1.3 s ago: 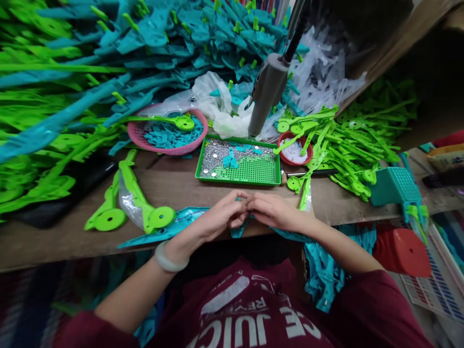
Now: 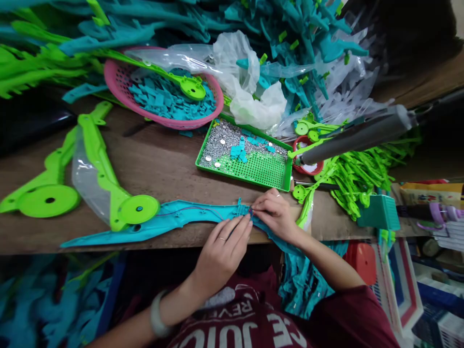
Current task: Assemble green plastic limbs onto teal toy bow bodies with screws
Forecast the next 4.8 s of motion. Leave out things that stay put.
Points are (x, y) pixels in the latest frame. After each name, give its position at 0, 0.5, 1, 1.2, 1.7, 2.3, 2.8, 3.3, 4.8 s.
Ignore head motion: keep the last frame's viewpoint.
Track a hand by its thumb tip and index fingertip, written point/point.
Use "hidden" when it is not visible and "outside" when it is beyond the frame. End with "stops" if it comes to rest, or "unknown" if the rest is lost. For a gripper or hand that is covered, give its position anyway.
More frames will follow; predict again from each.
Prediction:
right hand: (251, 211)/(253, 215) (251, 212)/(251, 215) (252, 212)/(254, 215) (251, 214)/(251, 216) (253, 215)/(254, 218) (257, 214)/(254, 214) (253, 212)/(254, 217) (253, 213)/(255, 217) (256, 237)/(251, 216)

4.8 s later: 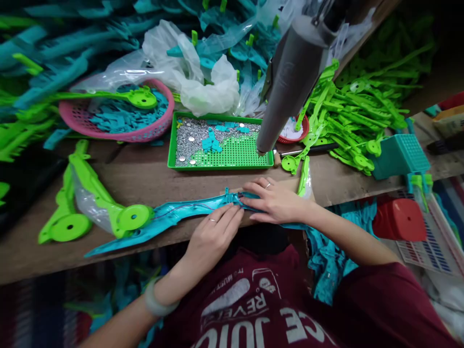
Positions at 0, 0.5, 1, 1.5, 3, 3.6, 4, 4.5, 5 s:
teal bow body half with wiring: (229, 199) (247, 201) (252, 202) (252, 201) (249, 199) (250, 202) (249, 201) (256, 202) (256, 203)
left hand: (235, 224)/(246, 209) (242, 219)/(243, 205) (244, 215)/(244, 211) (245, 216)/(245, 211) (244, 215)/(248, 212) stops
right hand: (250, 218)/(240, 200) (259, 206)/(261, 206) (268, 210)/(269, 210) (265, 198)/(264, 202) (252, 210)/(255, 205) (252, 203)/(254, 207) (254, 200)/(255, 205) (277, 199)/(275, 201) (276, 207)/(273, 210)

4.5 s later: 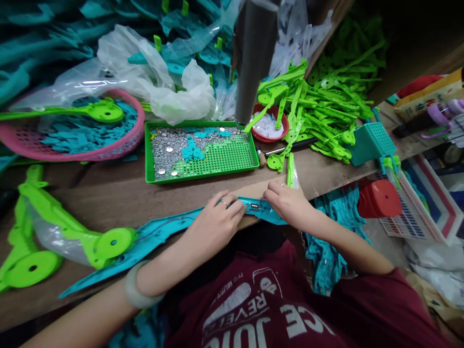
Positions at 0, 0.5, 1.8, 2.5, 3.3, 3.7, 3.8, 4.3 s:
teal bow body half with wiring: (246, 205) (247, 206) (249, 206) (251, 207) (256, 207) (262, 209) stops
left hand: (239, 217)/(243, 213) (238, 217)/(244, 208) (239, 214)/(243, 210) (246, 215)/(245, 211) (251, 213)/(245, 216) (258, 213)/(258, 209) (259, 214)/(257, 210) (261, 209)/(257, 210)
right hand: (266, 198)/(266, 201) (267, 207)/(264, 209) (266, 204)/(267, 209) (268, 211)/(265, 214) (265, 207)/(267, 216) (268, 209)/(266, 213) (269, 209)/(266, 213) (270, 217)/(264, 212)

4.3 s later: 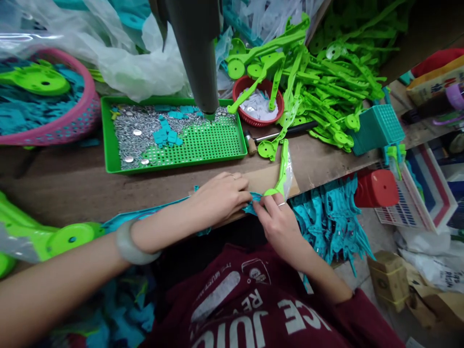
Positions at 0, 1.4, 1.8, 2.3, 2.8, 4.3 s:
teal bow body half with wiring: (251, 203) (250, 201) (249, 204) (206, 202) (206, 195) (204, 198)
right hand: (259, 211)/(253, 205) (241, 228)/(245, 213) (244, 226)/(247, 212) (249, 227)/(250, 215) (257, 232)/(256, 221) (241, 232)/(246, 222)

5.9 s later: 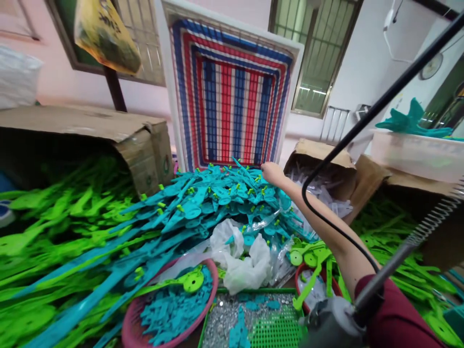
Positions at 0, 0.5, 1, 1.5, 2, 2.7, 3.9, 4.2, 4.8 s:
teal bow cover half: hidden hidden (274, 156) outside outside outside outside outside outside
right hand: (257, 178)/(259, 173) (244, 184)/(248, 178) (297, 174)/(297, 176) unknown

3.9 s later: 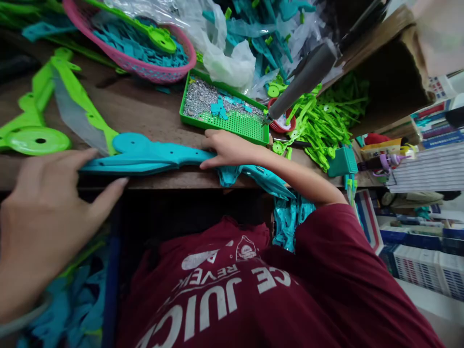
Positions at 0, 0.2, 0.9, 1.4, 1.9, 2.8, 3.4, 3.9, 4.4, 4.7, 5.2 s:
teal bow cover half: (221, 164) (222, 168) (201, 165) (227, 158) (229, 166) (224, 172) (243, 170) (250, 171) (252, 168) (254, 169) (249, 170)
green limb with clear fin: (289, 154) (289, 154) (289, 154) (289, 154) (289, 154) (289, 154) (287, 167) (279, 175) (272, 173) stops
right hand: (199, 170)/(213, 154) (200, 167)/(211, 154) (188, 183)/(185, 150) (181, 189)/(180, 162) (266, 188)/(270, 170) (286, 192)/(286, 180) (282, 181)/(281, 172) (279, 190)/(273, 184) (279, 215)/(277, 203) (280, 214)/(282, 198) (271, 221)/(277, 201)

